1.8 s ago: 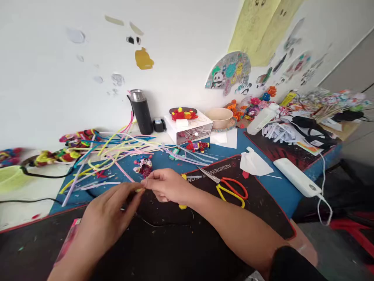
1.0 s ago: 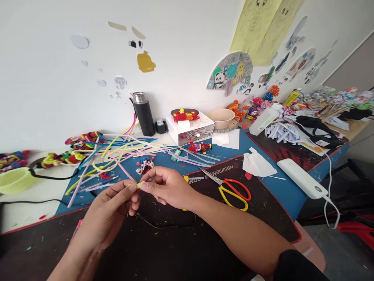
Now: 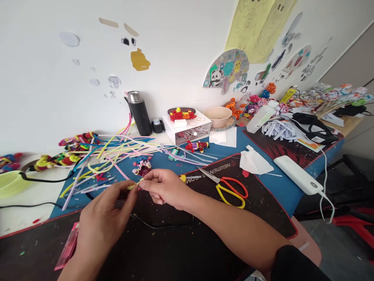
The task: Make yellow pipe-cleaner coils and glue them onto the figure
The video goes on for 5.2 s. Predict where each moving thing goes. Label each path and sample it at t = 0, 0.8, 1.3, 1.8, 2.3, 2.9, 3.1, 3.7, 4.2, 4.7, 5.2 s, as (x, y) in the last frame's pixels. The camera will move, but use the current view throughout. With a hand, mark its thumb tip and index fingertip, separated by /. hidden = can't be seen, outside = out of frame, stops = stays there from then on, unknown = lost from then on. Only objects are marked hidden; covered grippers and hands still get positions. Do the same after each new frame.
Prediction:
left hand: (140, 189)/(136, 186) (144, 185)/(135, 191) (142, 184)/(136, 191) (141, 186)/(135, 193) (143, 184)/(137, 192) (146, 190)/(142, 187) (143, 186)/(139, 184) (137, 189)/(136, 188) (136, 190)/(134, 190) (137, 189)/(134, 190) (137, 192)/(133, 195)
right hand: (129, 185)/(144, 185) (131, 190)/(140, 187) (127, 191)/(137, 186) (127, 192)/(138, 187) (131, 189)/(142, 186) (141, 183)/(147, 184) (140, 181)/(146, 182) (130, 188)/(141, 186) (129, 191)/(141, 187) (127, 192)/(140, 186) (127, 196)/(141, 189)

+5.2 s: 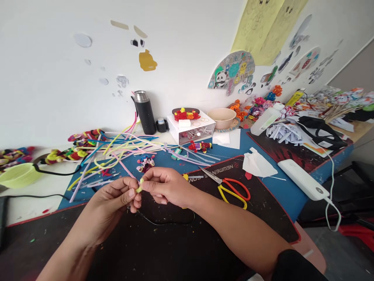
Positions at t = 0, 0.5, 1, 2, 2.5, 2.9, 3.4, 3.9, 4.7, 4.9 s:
short yellow pipe-cleaner coil: (140, 186) (143, 182) (143, 181) (142, 182) (141, 182) (142, 183) (140, 181) (152, 194) (149, 195) (149, 195)
left hand: (141, 188)/(137, 191) (148, 187)/(141, 188) (147, 184)/(141, 185) (146, 182)/(141, 184) (147, 181)/(143, 180) (143, 179)/(142, 184) (140, 180)/(137, 185) (151, 193)/(150, 196) (108, 163)/(107, 167) (115, 149)/(112, 156)
right hand: (132, 191)/(144, 185) (136, 185)/(146, 183) (135, 183)/(146, 181) (137, 180)/(147, 178) (138, 178)/(146, 180) (137, 178)/(146, 180) (141, 174)/(146, 178) (150, 163)/(156, 167) (146, 171)/(150, 176) (143, 176)/(147, 180)

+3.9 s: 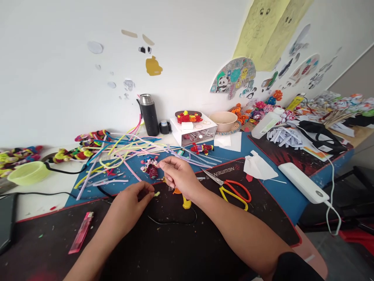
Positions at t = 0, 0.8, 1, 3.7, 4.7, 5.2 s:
short yellow pipe-cleaner coil: (157, 194) (154, 195) (154, 195) (154, 195) (155, 192) (136, 180)
long yellow pipe cleaner: hidden hidden hidden (162, 189) (178, 205) (180, 206)
left hand: (155, 192)/(154, 196) (115, 162)/(113, 167) (120, 149)/(117, 156) (123, 179)/(119, 181) (154, 194)/(153, 194) (144, 182)/(135, 183)
right hand: (155, 163)/(160, 167) (150, 171)/(154, 176) (148, 176)/(151, 180) (145, 172)/(147, 182) (147, 178)/(152, 179) (149, 178)/(153, 180)

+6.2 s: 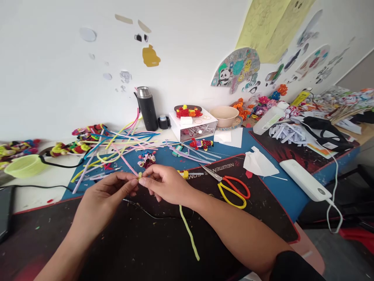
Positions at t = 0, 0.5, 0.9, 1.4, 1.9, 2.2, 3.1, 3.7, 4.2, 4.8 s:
long yellow pipe cleaner: (181, 211) (181, 211) (181, 212) (182, 211) (182, 211) (182, 212) (181, 211) (184, 216) (185, 217) (185, 219)
left hand: (142, 179)/(136, 180) (143, 180)/(139, 177) (142, 180)/(137, 179) (145, 181)/(137, 178) (145, 182)/(141, 187) (145, 182)/(140, 188) (132, 185)/(127, 191) (142, 203)/(133, 209) (138, 200)/(134, 205) (140, 183)/(133, 189)
right hand: (135, 183)/(142, 182) (140, 178)/(145, 181) (139, 180)/(144, 183) (136, 183)/(143, 182) (137, 183)/(144, 182) (138, 181)/(144, 182) (125, 197)/(137, 195) (140, 193)/(143, 194) (141, 193)/(143, 194) (137, 192)/(137, 192)

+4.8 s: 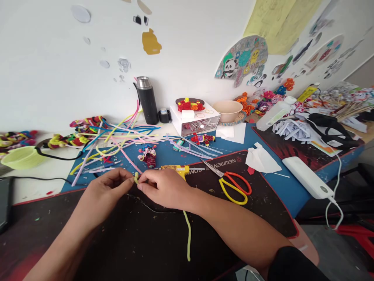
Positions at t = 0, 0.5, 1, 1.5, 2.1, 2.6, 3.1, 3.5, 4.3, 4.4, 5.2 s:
long yellow pipe cleaner: (185, 214) (184, 208) (183, 209) (186, 214) (188, 217) (184, 209) (185, 209) (170, 212) (140, 194) (141, 195) (138, 185)
left hand: (140, 177)/(133, 183) (139, 187)/(130, 192) (142, 198)/(134, 203) (145, 185)/(135, 190) (139, 183)/(134, 189) (135, 181)/(130, 186) (139, 185)/(133, 189) (141, 188)/(134, 191) (146, 198)/(133, 206) (147, 201)/(133, 208) (144, 187)/(133, 194)
right hand: (137, 186)/(138, 186) (131, 195)/(141, 196) (141, 190)/(144, 191) (137, 190)/(144, 196) (134, 199)/(140, 202) (122, 200)/(130, 194) (126, 197)/(136, 190) (134, 192)/(139, 194) (142, 188)/(143, 189) (142, 189)/(143, 190) (144, 185)/(144, 187)

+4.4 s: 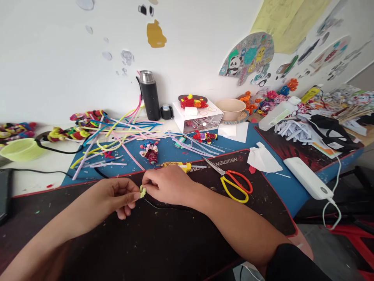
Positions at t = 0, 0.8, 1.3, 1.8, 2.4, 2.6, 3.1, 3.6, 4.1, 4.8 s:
long yellow pipe cleaner: (143, 191) (140, 181) (144, 224) (151, 214) (148, 211) (147, 207) (149, 202) (149, 202) (144, 193) (136, 168)
left hand: (150, 197)/(135, 203) (146, 183)/(135, 189) (141, 178)/(130, 188) (148, 190)/(135, 196) (145, 190)/(133, 193) (145, 185)/(134, 191) (142, 176)/(140, 183) (145, 176)/(140, 178) (146, 190)/(145, 191) (153, 190)/(148, 197)
right hand: (144, 185)/(145, 186) (146, 181)/(146, 183) (133, 188)/(143, 191) (142, 184)/(137, 184) (143, 183)/(142, 188) (140, 179)/(142, 185) (132, 174)/(146, 177) (130, 178)/(144, 178) (130, 174)/(145, 178) (130, 178)/(145, 179)

